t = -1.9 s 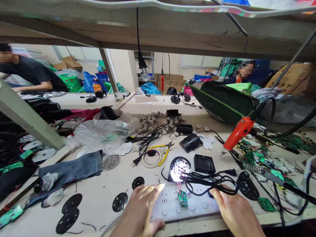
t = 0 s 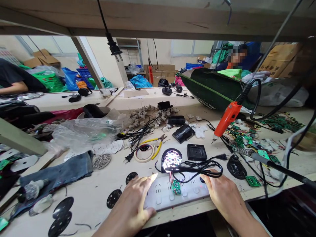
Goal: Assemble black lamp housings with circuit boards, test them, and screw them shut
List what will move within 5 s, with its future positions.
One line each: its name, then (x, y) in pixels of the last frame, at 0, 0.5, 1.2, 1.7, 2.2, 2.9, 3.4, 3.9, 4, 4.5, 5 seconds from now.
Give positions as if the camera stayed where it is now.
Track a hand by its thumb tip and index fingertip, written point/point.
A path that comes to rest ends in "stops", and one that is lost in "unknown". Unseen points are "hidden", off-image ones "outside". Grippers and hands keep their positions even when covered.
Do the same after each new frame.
black lamp housing: (171, 161) (171, 161) (171, 160) (171, 161) (169, 156) (156, 162) (156, 168) (152, 170) (152, 169) (155, 170) (156, 169)
small green circuit board with wires: (176, 187) (176, 187) (176, 187) (176, 187) (174, 184) (156, 182) (156, 186) (154, 191) (161, 193) (173, 182) (171, 180)
black power cord with plug: (198, 169) (205, 156) (196, 163) stops
left hand: (151, 210)/(157, 175) (152, 184)/(155, 157) (157, 171)/(173, 153) (159, 170)/(178, 155) (158, 166)/(173, 151) (147, 152)/(162, 152) (147, 157)/(162, 158) (143, 158)/(158, 159) (142, 158)/(157, 160) (145, 158)/(161, 162) (147, 159)/(160, 163)
right hand: (205, 174)/(204, 176) (221, 170)/(214, 168) (215, 171)/(214, 168) (215, 170)/(212, 166) (215, 170)/(211, 167) (212, 171)/(211, 169) (196, 181)/(192, 178) (176, 185)/(168, 189) (178, 184)/(174, 191) (181, 184)/(182, 184) (181, 179)/(177, 184)

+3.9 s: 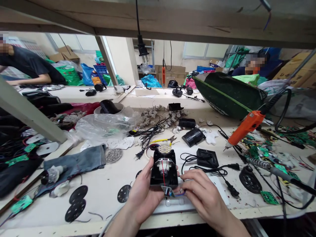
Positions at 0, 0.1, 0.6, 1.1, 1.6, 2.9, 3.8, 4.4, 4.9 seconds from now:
black lamp housing: (164, 170) (164, 169) (166, 171) (168, 170) (174, 171) (165, 165) (153, 155) stops
small green circuit board with wires: (168, 192) (175, 194) (187, 185) (185, 184) (175, 186) (171, 179) (155, 162) stops
left hand: (156, 157)/(171, 160) (155, 157)/(169, 161) (158, 158)/(173, 163) (160, 159)/(172, 164) (166, 161)/(180, 165) (167, 177)/(168, 165) (157, 164)/(149, 149) (159, 163)/(148, 150) (160, 162)/(149, 151)
right hand: (189, 189)/(181, 192) (191, 189)/(188, 195) (195, 189)/(196, 189) (195, 184)/(192, 189) (184, 180)/(181, 188) (181, 178)/(178, 172) (171, 164)/(168, 174) (173, 166)/(166, 170) (169, 164)/(164, 167)

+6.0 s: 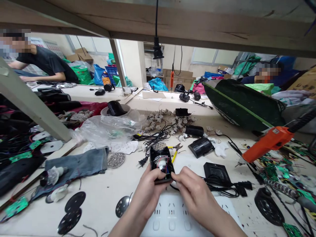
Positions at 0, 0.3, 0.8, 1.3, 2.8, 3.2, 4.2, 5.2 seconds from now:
black lamp housing: (162, 165) (163, 165) (165, 166) (173, 172) (171, 175) (169, 174) (177, 178) (178, 178)
black power cord with plug: (223, 190) (224, 189) (226, 191) (231, 190) stops
left hand: (164, 175)/(163, 165) (167, 175)/(165, 166) (176, 177)/(166, 161) (183, 193)/(175, 165) (178, 193)/(172, 164) (175, 189)/(169, 164) (175, 193)/(174, 164) (176, 192)/(174, 165)
right hand: (181, 182)/(169, 181) (183, 179)/(174, 175) (183, 188)/(182, 185) (183, 183)/(168, 173) unknown

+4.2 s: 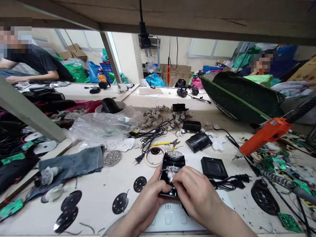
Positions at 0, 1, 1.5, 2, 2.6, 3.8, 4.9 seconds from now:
black lamp housing: (172, 174) (174, 174) (174, 173) (174, 174) (172, 171) (178, 182) (190, 204)
small green circuit board with wires: hidden hidden hidden hidden hidden (176, 198) (186, 228)
black power cord with plug: (222, 184) (222, 184) (222, 184) (222, 184) (222, 184) (222, 184) outside
left hand: (170, 189)/(170, 160) (172, 187)/(170, 161) (172, 188)/(166, 161) (177, 191)/(167, 162) (175, 187)/(166, 160) (171, 169)/(185, 179) (186, 193)/(192, 195)
right hand: (181, 184)/(174, 189) (185, 180)/(177, 175) (178, 174)/(176, 177) (179, 177)/(174, 181) (178, 175)/(171, 177) (188, 146)/(198, 131) (260, 188)/(248, 180)

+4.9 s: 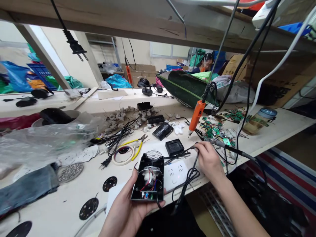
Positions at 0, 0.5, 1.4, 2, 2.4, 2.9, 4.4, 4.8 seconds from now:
black lamp housing: (150, 178) (197, 231) (198, 205) (201, 211) (204, 215) (202, 214) (200, 218) (200, 219)
small green circuit board with wires: (147, 195) (195, 236) (198, 211) (201, 216) (204, 220) (201, 218) (199, 222) (199, 223)
black power cord with plug: (190, 176) (210, 198) (205, 184) (205, 184) (205, 184) (202, 182) (199, 181) (201, 183)
left hand: (144, 170)/(153, 171) (188, 199)/(208, 228) (192, 193)/(202, 203) (196, 197)/(205, 208) (197, 200)/(208, 211) (197, 201)/(205, 211) (198, 206)/(202, 214) (198, 207)/(202, 217)
right hand: (198, 150)/(193, 147) (192, 166)/(187, 166) (183, 167)/(177, 168) (184, 167)/(178, 168) (183, 167)/(178, 168) (183, 167)/(177, 167) (185, 166)/(179, 167) (185, 166)/(179, 167)

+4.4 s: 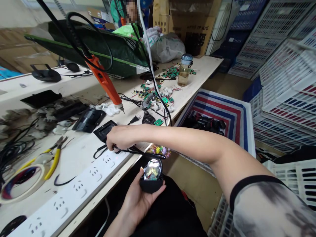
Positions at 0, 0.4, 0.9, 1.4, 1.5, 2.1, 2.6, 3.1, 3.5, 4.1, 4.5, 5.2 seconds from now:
black lamp housing: (152, 174) (152, 176) (153, 176) (153, 176) (153, 175) (152, 177) (152, 177) (152, 178) (151, 179) (135, 195) (86, 221) (31, 192)
small green circuit board with wires: (152, 178) (151, 179) (153, 179) (153, 179) (153, 178) (152, 180) (152, 181) (151, 181) (151, 182) (134, 207) outside (43, 202)
black power cord with plug: (136, 151) (138, 152) (138, 152) (138, 151) (138, 151) (138, 151) (138, 152) (139, 152) (140, 153) (138, 161) (135, 164) (74, 199)
left hand: (147, 168)/(155, 170) (147, 169)/(156, 172) (148, 169)/(157, 172) (148, 170)/(157, 172) (148, 169)/(157, 172) (146, 170)/(157, 173) (145, 171)/(156, 174) (144, 171)/(156, 174) (143, 170)/(156, 172) (121, 188)/(137, 182) (63, 220)/(89, 191) (2, 203)/(38, 184)
right hand: (118, 147)/(113, 152) (118, 147)/(112, 152) (117, 148)/(113, 151) (117, 149)/(112, 150) (117, 148)/(113, 150) (117, 151)/(113, 151) (117, 151)/(113, 150) (117, 151)/(113, 150) (117, 151)/(115, 149) (123, 144)/(120, 149) (119, 147)/(118, 151) (71, 190)/(66, 179)

